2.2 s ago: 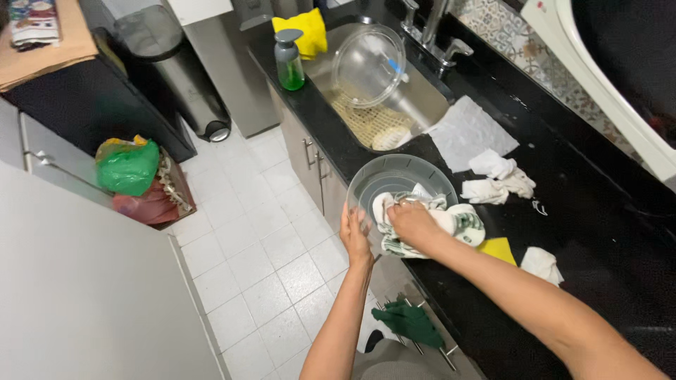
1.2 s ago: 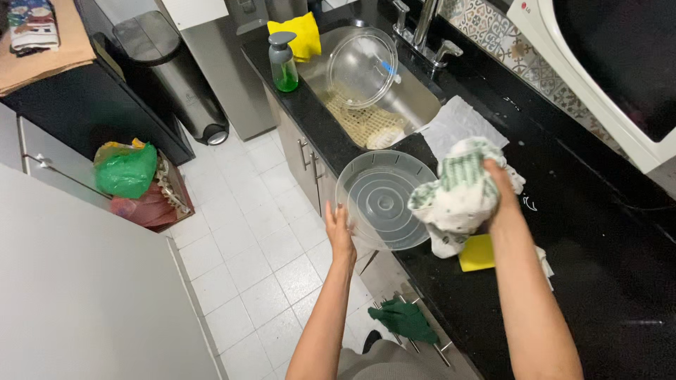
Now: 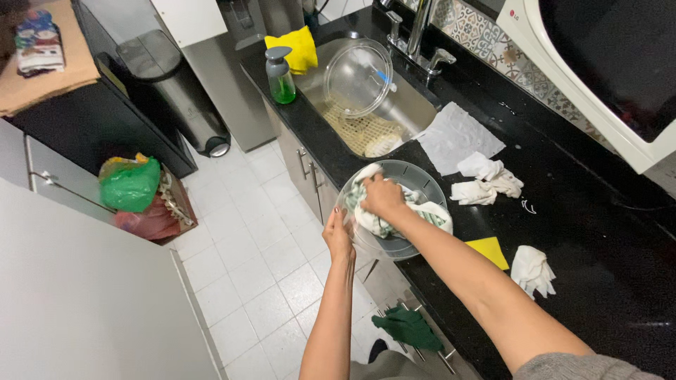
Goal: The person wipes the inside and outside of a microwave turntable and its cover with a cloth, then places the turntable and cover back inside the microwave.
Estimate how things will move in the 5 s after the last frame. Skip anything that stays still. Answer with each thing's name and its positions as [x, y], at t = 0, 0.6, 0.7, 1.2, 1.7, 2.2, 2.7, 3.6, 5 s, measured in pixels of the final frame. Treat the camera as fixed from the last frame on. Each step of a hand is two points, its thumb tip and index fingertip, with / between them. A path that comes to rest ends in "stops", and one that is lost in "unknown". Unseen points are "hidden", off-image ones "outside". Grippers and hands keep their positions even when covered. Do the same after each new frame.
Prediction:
translucent plastic microwave cover: [391, 209] [392, 210] [391, 215] [388, 217] [390, 215] [390, 214] [392, 216] [398, 215] [372, 187]
green and white striped towel: [393, 209] [399, 213] [397, 218] [393, 220] [396, 228] [394, 163] [380, 214] [414, 244] [412, 190]
left hand: [338, 208]/[336, 205] [342, 205]/[339, 204] [339, 204]/[337, 204] [333, 205]/[335, 206] [339, 208]/[336, 207] [335, 210]/[332, 208] [338, 209]/[338, 206] [346, 203]/[344, 204] [362, 210]/[335, 207]
right hand: [363, 205]/[370, 189] [381, 218]/[392, 198] [379, 226]/[374, 205] [375, 235]/[385, 197] [372, 234]/[388, 217] [387, 163]/[404, 136] [370, 246]/[357, 227] [390, 233]/[396, 235] [407, 196]/[413, 189]

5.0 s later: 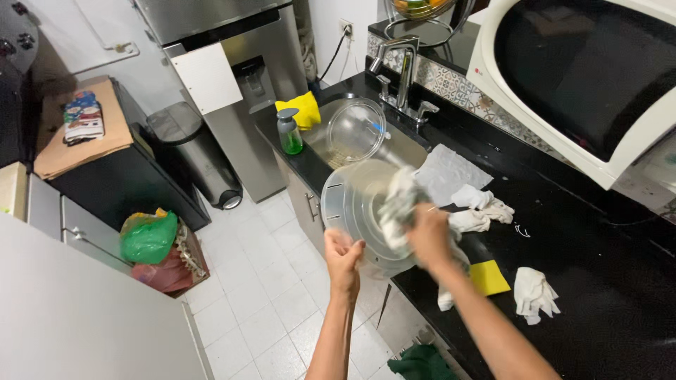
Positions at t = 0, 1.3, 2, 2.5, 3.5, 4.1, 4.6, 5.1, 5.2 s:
translucent plastic microwave cover: [372, 215] [371, 221] [469, 297] [431, 314] [416, 329] [434, 322] [481, 286] [496, 287] [496, 287]
green and white striped towel: [410, 220] [423, 233] outside outside outside [546, 341] outside [455, 322] [442, 311]
yellow rectangular sponge: [488, 279] [488, 279] [488, 279] [488, 279] [488, 279] [595, 278] stops
crumpled white paper towel: [534, 293] [534, 293] [534, 293] [534, 293] [534, 293] [647, 324] [666, 334] outside outside
left hand: [365, 235]/[341, 236] [369, 255]/[341, 242] [434, 289]/[423, 285] [399, 336]/[391, 335] [377, 370]/[372, 359] [395, 347]/[390, 346] [454, 308]/[433, 308] [472, 308]/[485, 343] [450, 292]/[461, 314]
right hand: [406, 225]/[411, 219] [421, 191]/[424, 203] [589, 368]/[581, 342] [512, 333]/[500, 299] [519, 320]/[507, 300] [552, 273]/[556, 270] [629, 321]/[623, 325] [451, 300]/[447, 282] [414, 303]/[430, 255]

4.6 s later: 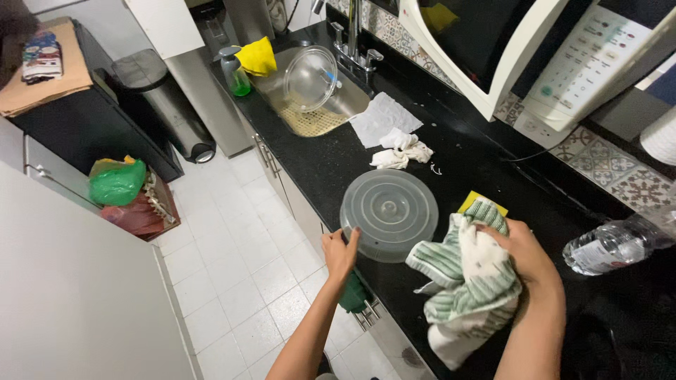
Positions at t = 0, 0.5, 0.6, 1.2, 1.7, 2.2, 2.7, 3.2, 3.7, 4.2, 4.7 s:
green and white striped towel: [467, 280] [341, 231] [328, 220] [317, 103] [350, 104] [348, 110] [345, 96] [352, 90] [346, 103] [319, 54] [315, 67]
clear glass turntable plate: [311, 79] [311, 79] [311, 79] [311, 79] [311, 79] [317, 82] [317, 86] [326, 79] [332, 85] [304, 70] [307, 78]
left hand: [357, 230]/[345, 233] [341, 211]/[348, 238] [329, 200]/[336, 218] [284, 130]/[289, 135] [321, 99]/[327, 111] [318, 104]/[330, 109] [311, 106]/[310, 109] [319, 104]/[320, 109] [296, 105]/[308, 106] [270, 85]/[286, 86] [267, 91]/[283, 92]
right hand: [476, 227]/[473, 231] [348, 218]/[352, 206] [307, 214]/[336, 180] [329, 63]/[334, 79] [361, 64]/[365, 80] [339, 83]/[348, 92] [351, 63]/[356, 77] [344, 59]/[361, 71] [341, 69]/[366, 83] [279, 73]/[287, 60] [290, 69]/[295, 63]

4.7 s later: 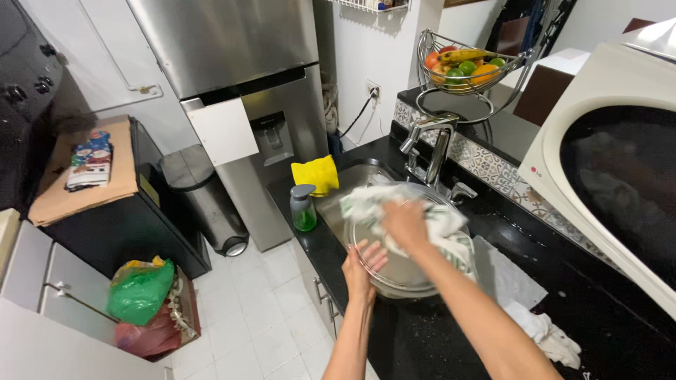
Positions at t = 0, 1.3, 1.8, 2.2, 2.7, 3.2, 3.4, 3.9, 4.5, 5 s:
green and white striped towel: [414, 222] [380, 286] [387, 344] [444, 352] [512, 362] outside [524, 357] [506, 352] [445, 328] outside
clear glass turntable plate: [407, 239] [390, 300] [417, 354] [457, 375] outside [438, 347] [447, 349] [408, 345] [398, 284] [398, 344]
left hand: [349, 244]/[366, 241] [319, 302]/[343, 296] [334, 353]/[353, 352] outside/[385, 374] outside [362, 368]/[361, 376] [371, 365]/[367, 377] [332, 345]/[331, 356] outside outside
right hand: [382, 222]/[386, 213] [354, 305]/[349, 273] [383, 370]/[369, 347] [425, 349]/[415, 334] [533, 353]/[540, 335] [506, 318]/[508, 295] [522, 324]/[521, 298] [500, 315]/[494, 284] [459, 280]/[449, 259] [444, 344]/[444, 323]

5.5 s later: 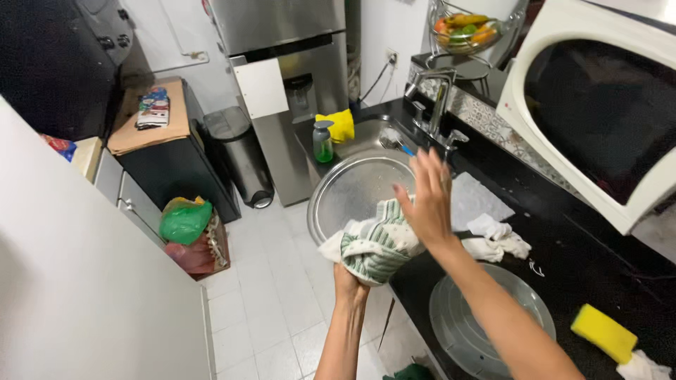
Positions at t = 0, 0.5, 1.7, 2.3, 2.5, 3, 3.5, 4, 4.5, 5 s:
green and white striped towel: [372, 243] [369, 244] [375, 253] [380, 263] [393, 264] [387, 258] [388, 258] [408, 252] [409, 264] [392, 230]
clear glass turntable plate: [370, 209] [361, 209] [367, 207] [379, 215] [386, 213] [387, 206] [385, 207] [390, 200] [379, 213] [388, 207]
left hand: [387, 239]/[381, 237] [377, 239]/[368, 236] [348, 217]/[319, 203] [372, 220]/[350, 199] [384, 236]/[380, 209] [376, 216]/[361, 192] [381, 221]/[365, 197] [371, 262]/[369, 241] [314, 231]/[333, 231] [316, 215]/[332, 224]
right hand: [385, 196]/[399, 167] [378, 249]/[373, 223] [387, 238]/[386, 244] [391, 245]/[391, 253] [403, 251]/[404, 248] [404, 245]/[404, 244] [404, 244]/[405, 242] [421, 234]/[422, 233] [435, 235]/[423, 234] [435, 209]/[421, 195]

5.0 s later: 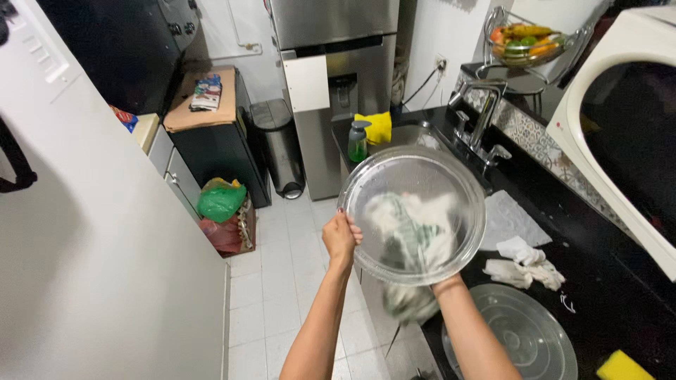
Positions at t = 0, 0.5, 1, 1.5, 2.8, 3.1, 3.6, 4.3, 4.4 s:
green and white striped towel: [412, 237] [418, 249] [396, 227] [392, 238] [369, 181] [390, 214] [386, 233] [380, 228] [376, 228]
clear glass turntable plate: [412, 215] [394, 221] [377, 212] [370, 218] [372, 209] [376, 213] [384, 222] [376, 222] [371, 222]
left hand: [340, 212]/[354, 224] [322, 214]/[335, 227] [305, 218]/[323, 230] [296, 225]/[316, 235] [299, 213]/[314, 230] [303, 212]/[315, 231] [312, 224]/[325, 240] [305, 228]/[320, 236] [301, 227]/[316, 235]
right hand: [459, 223]/[446, 207] [435, 217]/[439, 192] [358, 209]/[361, 182] [377, 211]/[412, 169] [372, 222]/[372, 214] [350, 283]/[354, 282] [406, 160]/[397, 139] [388, 162]/[399, 131] [402, 187]/[425, 171]

